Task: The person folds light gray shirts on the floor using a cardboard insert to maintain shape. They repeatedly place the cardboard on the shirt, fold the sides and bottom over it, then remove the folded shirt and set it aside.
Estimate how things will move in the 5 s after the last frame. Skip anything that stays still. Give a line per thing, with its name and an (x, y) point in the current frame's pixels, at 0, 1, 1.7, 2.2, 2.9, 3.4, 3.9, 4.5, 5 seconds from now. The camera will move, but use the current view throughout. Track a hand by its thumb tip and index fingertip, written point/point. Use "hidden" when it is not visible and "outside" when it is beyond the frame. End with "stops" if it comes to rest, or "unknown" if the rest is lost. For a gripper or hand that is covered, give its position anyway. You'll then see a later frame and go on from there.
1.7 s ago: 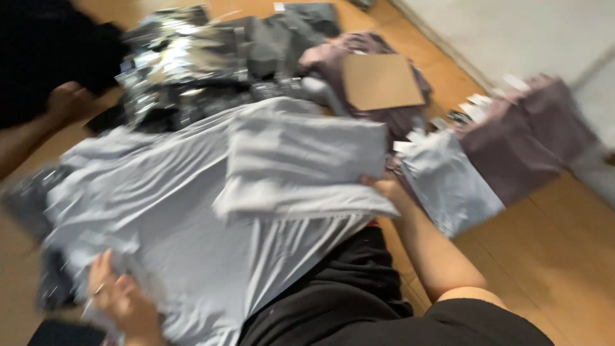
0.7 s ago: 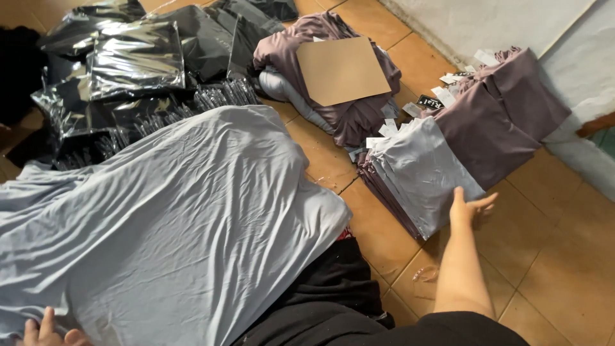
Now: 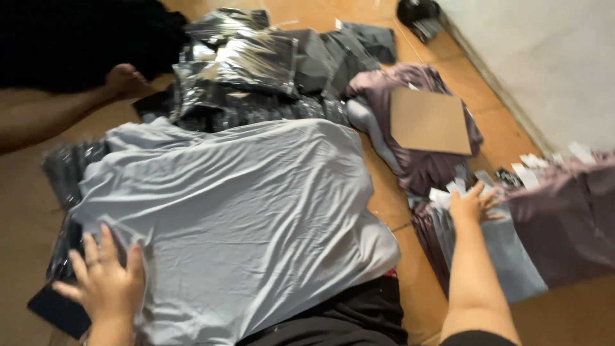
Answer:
light gray shirt: (235, 226) (245, 224) (264, 218) (248, 225) (248, 225) (248, 225) (240, 236) (262, 236) (258, 230)
brown cardboard insert: (430, 121) (430, 121) (430, 121) (430, 121) (403, 96) (294, 195) (283, 179) (166, 241) (157, 233)
left hand: (136, 246)/(103, 226) (102, 274)/(93, 273) (171, 190)/(154, 166) (166, 191)/(145, 167) (162, 197)/(139, 172) (96, 300)/(63, 287) outside outside outside
right hand: (451, 188)/(475, 180) (314, 120)/(314, 110) (305, 127)/(305, 112) (399, 148)/(415, 125) (406, 115)/(406, 110) (303, 225)/(318, 190) (334, 201)/(336, 185) (234, 247)/(240, 222) (252, 317)/(224, 316)

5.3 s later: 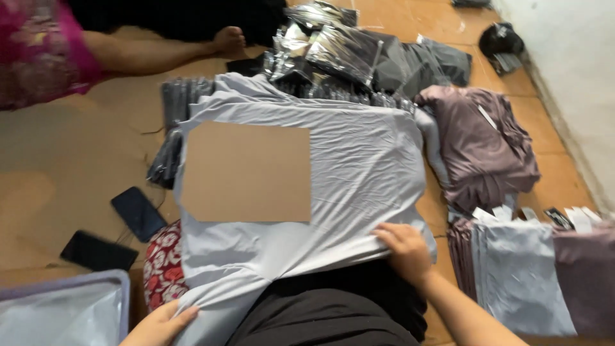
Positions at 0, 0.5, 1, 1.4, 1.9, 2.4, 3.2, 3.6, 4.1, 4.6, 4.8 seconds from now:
light gray shirt: (312, 197) (310, 191) (300, 164) (301, 169) (303, 173) (294, 194) (282, 181) (284, 185) (306, 177) (314, 175) (309, 177)
left hand: (197, 314)/(197, 318) (195, 190)/(208, 190) (251, 142)/(243, 114) (248, 213)/(260, 189) (244, 213)/(254, 193) (257, 252)/(256, 218) (242, 193)/(211, 156) (222, 176)/(219, 167) (215, 185)/(221, 183) (230, 184)/(231, 181) (274, 169)/(270, 153)
right hand: (389, 241)/(377, 233) (481, 230)/(464, 219) (431, 165)/(430, 165) (430, 194)/(438, 182) (420, 204)/(416, 187) (424, 229)/(419, 196) (286, 69)/(287, 65) outside (444, 119)/(429, 118) (421, 169)/(413, 166) (340, 162)/(332, 156)

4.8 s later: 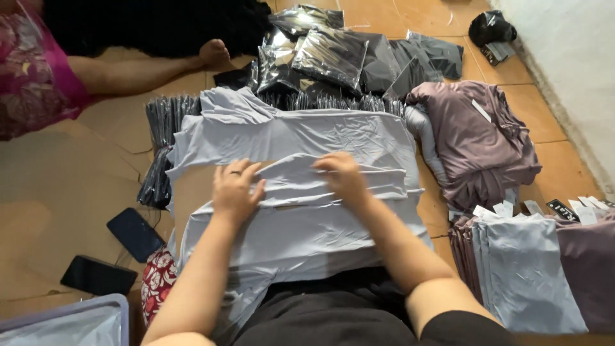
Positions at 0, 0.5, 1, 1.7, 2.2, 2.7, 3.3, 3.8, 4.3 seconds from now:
light gray shirt: (298, 187) (293, 186) (291, 185) (299, 187) (297, 183) (305, 187) (295, 193) (293, 198) (303, 204)
left hand: (262, 183)/(257, 167) (274, 185)/(263, 164) (272, 184)/(261, 162) (241, 148)/(230, 123) (225, 107)/(213, 113) (212, 99)/(200, 112) (205, 158)/(209, 159) (218, 212)/(209, 229) (207, 219)/(200, 234)
right hand: (327, 171)/(319, 166) (296, 166)/(295, 159) (299, 165)/(300, 151) (363, 162)/(362, 153) (285, 159)/(290, 160) (287, 161)/(292, 163) (284, 165)/(293, 129) (328, 173)/(332, 159) (448, 190)/(444, 197)

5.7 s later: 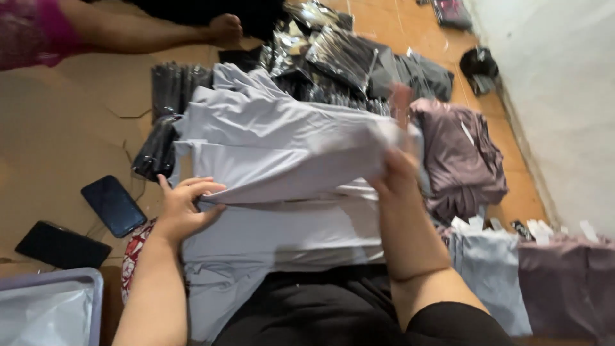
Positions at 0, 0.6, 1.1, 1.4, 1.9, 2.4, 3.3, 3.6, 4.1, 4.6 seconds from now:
light gray shirt: (288, 192) (304, 210) (293, 208) (291, 208) (278, 205) (285, 202) (279, 201) (275, 201) (276, 200) (282, 205)
left hand: (226, 207)/(219, 196) (212, 201)/(214, 203) (220, 177)/(207, 201) (219, 183)/(208, 186) (324, 223)/(337, 198) (323, 238)/(332, 192) (322, 240)/(332, 191) (324, 238)/(336, 190) (365, 220)/(378, 186) (416, 206)/(402, 198)
right hand: (398, 133)/(399, 140) (489, 227)/(488, 234) (412, 197)/(414, 197) (418, 199)/(415, 196) (414, 197)/(415, 198) (434, 195)/(436, 197) (410, 200)/(409, 183) (426, 190)/(423, 189) (414, 210)/(412, 201) (419, 221)/(409, 213)

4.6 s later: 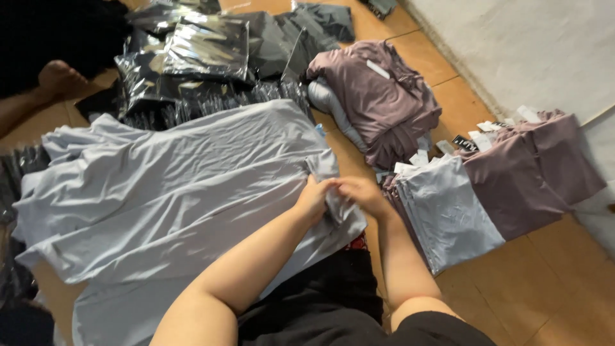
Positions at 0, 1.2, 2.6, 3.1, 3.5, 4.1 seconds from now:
light gray shirt: (202, 240) (196, 246) (161, 271) (165, 266) (215, 225) (216, 221)
left hand: (336, 178)/(323, 174) (351, 230)/(345, 195) (81, 304)/(72, 278) (88, 291)/(78, 271) (146, 242)/(116, 220) (172, 217)/(153, 190)
right hand: (344, 193)/(332, 188) (328, 198)/(326, 187) (233, 223)/(235, 206) (214, 234)/(211, 219) (275, 194)/(282, 168) (255, 200)/(262, 164)

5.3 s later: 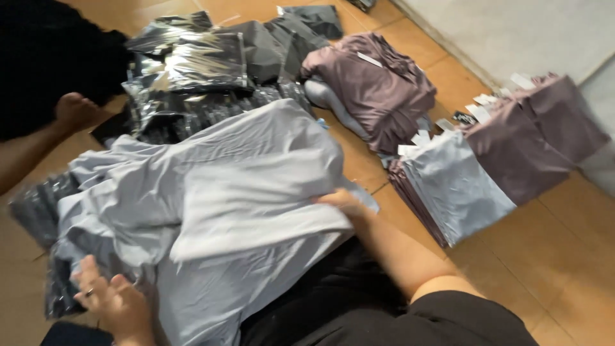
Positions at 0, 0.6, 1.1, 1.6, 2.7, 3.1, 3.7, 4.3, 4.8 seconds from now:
light gray shirt: (261, 207) (475, 176) (463, 175) (436, 161) (436, 161) (436, 161) (436, 161) (436, 161) hidden
light gray shirt: (221, 269) (221, 269) (221, 269) (221, 269) (239, 214) (232, 205) (207, 220) (224, 221) (243, 207)
right hand: (312, 199)/(309, 190) (482, 200)/(488, 211) (491, 193)/(526, 192) (435, 138)/(444, 134) (275, 104)/(270, 101) (269, 87)/(271, 92) (274, 176)/(261, 148) (360, 206)/(358, 201) (351, 181)/(345, 176)

